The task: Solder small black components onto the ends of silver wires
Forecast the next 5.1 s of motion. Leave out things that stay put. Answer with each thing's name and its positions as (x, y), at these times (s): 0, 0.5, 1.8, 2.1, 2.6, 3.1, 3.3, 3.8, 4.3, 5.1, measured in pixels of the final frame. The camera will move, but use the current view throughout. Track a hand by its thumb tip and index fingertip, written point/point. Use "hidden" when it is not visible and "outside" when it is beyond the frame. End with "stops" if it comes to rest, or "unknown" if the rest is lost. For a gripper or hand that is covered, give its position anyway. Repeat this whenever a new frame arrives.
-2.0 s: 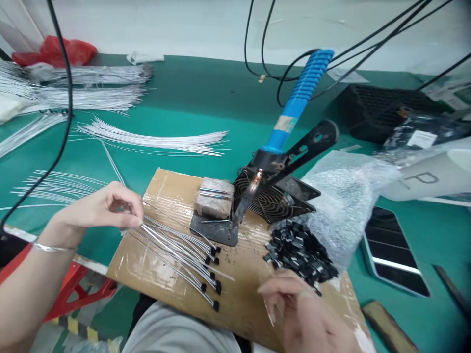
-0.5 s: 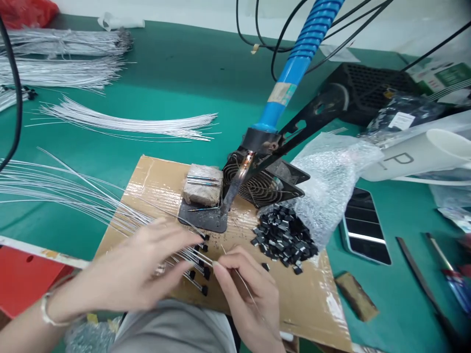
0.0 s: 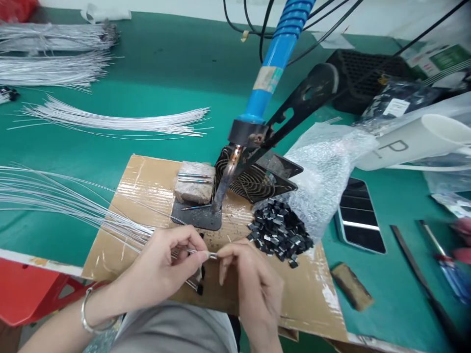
thin strand of solder wire: (242, 274) (246, 266) (244, 269) (246, 269) (248, 271) (249, 270) (248, 268) (244, 267) (253, 266) (247, 268)
left hand: (208, 251)/(201, 263) (208, 246)/(201, 257) (202, 243)/(196, 254) (200, 244)/(197, 253) (201, 243)/(198, 254) (202, 241)/(201, 254) (202, 237)/(200, 249) (201, 240)/(201, 251) (202, 246)/(202, 258) (202, 244)/(203, 252)
right hand: (242, 253)/(218, 258) (218, 249)/(208, 245) (216, 251)/(207, 245) (217, 248)/(210, 253) (218, 247)/(212, 251) (220, 246)/(211, 252) (226, 242)/(212, 242) (214, 246)/(209, 246) (216, 249)/(212, 257) (217, 248)/(211, 249)

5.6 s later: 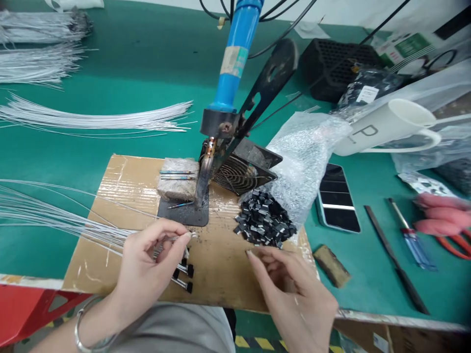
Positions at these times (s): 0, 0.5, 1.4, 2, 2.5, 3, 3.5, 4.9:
small bunch of silver wires: (102, 226) (100, 226) (103, 220) (103, 219) (105, 215) (101, 208) (103, 203) (100, 200)
thin strand of solder wire: (293, 297) (281, 281) (247, 273) (244, 273) (243, 267) (234, 259) (236, 249) (237, 253)
small black component: (249, 252) (246, 248) (200, 243) (200, 243) (200, 233) (198, 220) (199, 213) (198, 213)
left hand: (185, 234)/(187, 238) (187, 238)/(188, 245) (191, 240)/(192, 251) (192, 240)/(192, 251) (190, 231)/(190, 240) (189, 219)/(188, 226) (188, 212)/(188, 217) (187, 212)/(189, 218)
right hand: (253, 253)/(258, 251) (250, 250)/(249, 248) (204, 239)/(198, 239) (203, 238)/(198, 240) (239, 239)/(228, 239) (210, 234)/(215, 249) (213, 219)/(217, 240) (214, 219)/(217, 241)

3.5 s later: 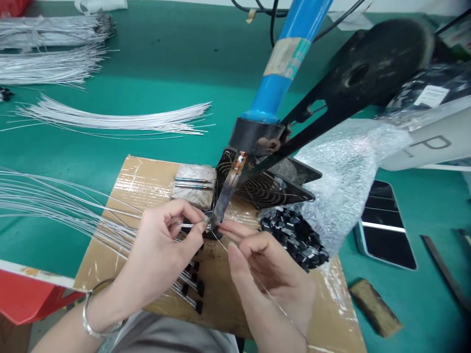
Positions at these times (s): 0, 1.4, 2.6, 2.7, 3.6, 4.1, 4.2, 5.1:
small bunch of silver wires: (114, 210) (111, 207) (110, 206) (110, 206) (108, 206) stops
thin strand of solder wire: (259, 282) (261, 288) (259, 290) (259, 290) (259, 292) stops

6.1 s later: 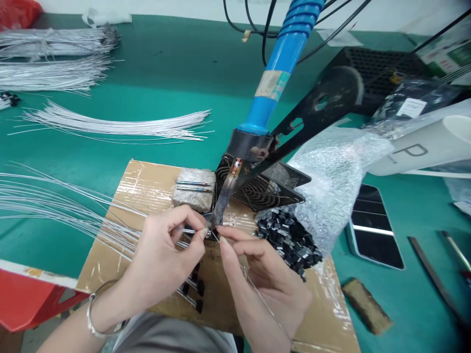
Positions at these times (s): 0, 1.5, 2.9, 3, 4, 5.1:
small bunch of silver wires: (114, 203) (117, 206) (116, 206) (116, 206) (103, 215) hidden
thin strand of solder wire: (253, 286) (253, 285) (253, 286) (254, 286) (338, 281) (314, 294)
small black component: (213, 232) (213, 230) (213, 230) (213, 230) (200, 247) (199, 247)
left hand: (202, 230)/(203, 240) (204, 226)/(200, 233) (203, 226)/(200, 231) (203, 226)/(200, 231) (180, 240)/(192, 243) (123, 213)/(121, 218)
right hand: (224, 240)/(227, 259) (220, 243)/(225, 256) (221, 243)/(224, 257) (222, 243)/(225, 256) (376, 274)/(305, 252) (305, 270)/(282, 279)

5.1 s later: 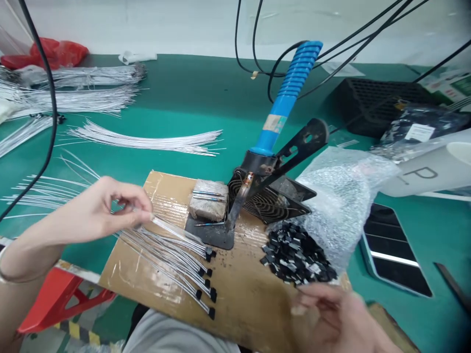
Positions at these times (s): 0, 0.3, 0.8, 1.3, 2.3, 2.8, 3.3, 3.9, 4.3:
small bunch of silver wires: (136, 208) (137, 220) (138, 221) (139, 220) (142, 223) (142, 225) (143, 228) stops
thin strand of solder wire: (327, 306) (264, 315) (263, 310) (266, 310) (264, 296) (263, 290) (262, 288) stops
left hand: (152, 213)/(149, 218) (175, 249)/(168, 259) (181, 253)/(180, 258) (216, 266)/(213, 282) (220, 263)/(215, 275) (218, 267)/(216, 281) (218, 262)/(217, 277) (219, 260)/(216, 275) (220, 262)/(217, 280)
right hand: (317, 281)/(295, 291) (231, 281)/(221, 298) (222, 280)/(226, 303) (224, 274)/(226, 294) (233, 273)/(226, 273) (236, 273)/(229, 282) (238, 267)/(231, 272) (237, 267)/(226, 263) (236, 267)/(229, 271)

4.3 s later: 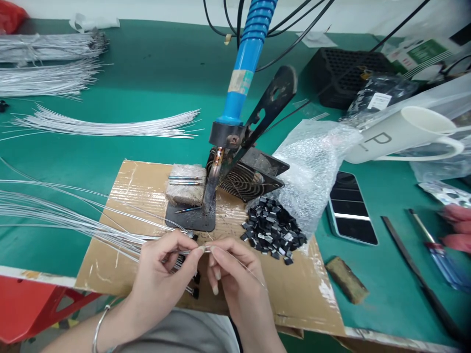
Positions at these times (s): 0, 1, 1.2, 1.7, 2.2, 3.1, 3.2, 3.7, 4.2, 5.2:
thin strand of solder wire: (238, 262) (237, 266) (239, 268) (240, 269) (241, 267) (243, 267) (243, 267) (241, 268) (239, 265) (291, 288)
left hand: (199, 246)/(197, 263) (196, 244)/(196, 255) (195, 245)/(197, 257) (194, 245)/(196, 256) (195, 248)/(196, 260) (193, 250)/(194, 262) (193, 251)/(194, 264) (195, 248)/(195, 259) (195, 247)/(193, 261) (194, 244)/(197, 247)
right hand: (213, 249)/(207, 254) (211, 250)/(203, 247) (209, 251)/(203, 250) (210, 251)/(204, 253) (212, 251)/(206, 257) (219, 253)/(208, 251) (218, 253)/(208, 251) (212, 254)/(206, 254) (212, 251)/(207, 260) (247, 240)/(248, 237)

